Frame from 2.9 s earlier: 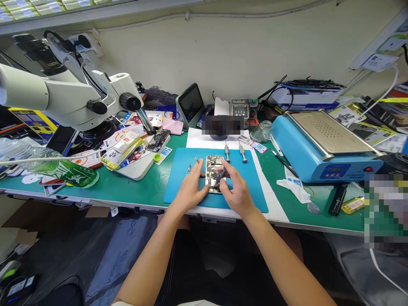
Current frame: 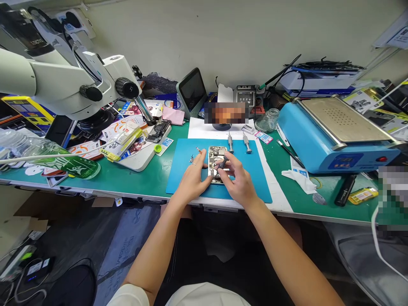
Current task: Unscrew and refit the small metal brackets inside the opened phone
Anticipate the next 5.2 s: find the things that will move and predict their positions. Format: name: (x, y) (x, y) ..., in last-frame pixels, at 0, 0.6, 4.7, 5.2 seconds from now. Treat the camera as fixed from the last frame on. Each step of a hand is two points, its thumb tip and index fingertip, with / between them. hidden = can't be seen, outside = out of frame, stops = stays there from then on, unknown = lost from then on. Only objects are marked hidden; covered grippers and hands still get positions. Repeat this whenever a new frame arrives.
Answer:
right hand: (220, 170)/(221, 151) (218, 171)/(220, 153) (226, 169)/(228, 150) (227, 168)/(230, 150)

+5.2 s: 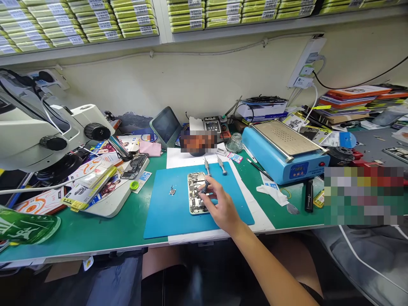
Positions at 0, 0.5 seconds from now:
dark precision screwdriver: (203, 189) (238, 187)
right hand: (203, 195)/(202, 176) (234, 192)/(243, 173)

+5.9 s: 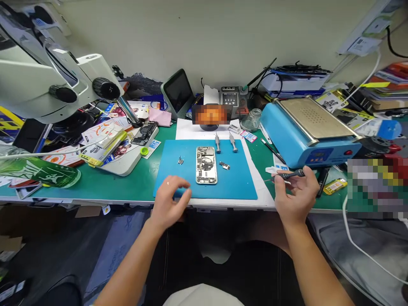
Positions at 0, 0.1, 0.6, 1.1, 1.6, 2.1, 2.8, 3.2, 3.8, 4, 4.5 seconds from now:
dark precision screwdriver: (288, 175) (289, 175) (287, 177) (286, 175) (288, 177) (292, 176) (275, 174) (205, 162) (201, 164) stops
left hand: (188, 189)/(191, 191) (188, 178)/(190, 179) (191, 175)/(194, 176) (191, 174)/(194, 175) (192, 174)/(194, 176) (194, 173)/(195, 175) (193, 175)/(195, 175) (195, 175)/(195, 174) (195, 175)/(194, 175) (195, 175)/(195, 177) (49, 152)/(38, 142)
right hand: (275, 177)/(302, 167) (276, 177)/(302, 166) (273, 178)/(297, 169) (274, 177)/(298, 167) (278, 177)/(302, 167) (281, 176)/(307, 167) (262, 176)/(285, 164) (203, 168)/(206, 152) (200, 170)/(199, 154) stops

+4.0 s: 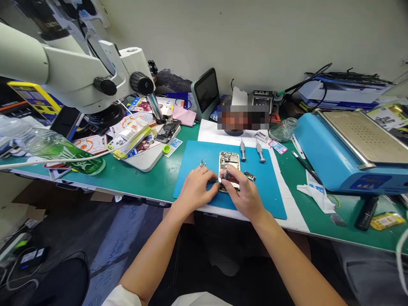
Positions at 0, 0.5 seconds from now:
left hand: (218, 183)/(218, 185) (85, 143)/(77, 132)

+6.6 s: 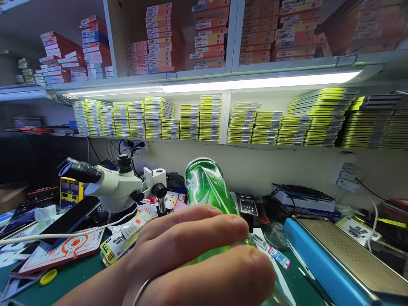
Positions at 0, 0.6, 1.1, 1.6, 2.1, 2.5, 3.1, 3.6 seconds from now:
plastic drink bottle with green label: hidden (240, 234) (270, 250) (283, 245) (283, 246) (290, 243) stops

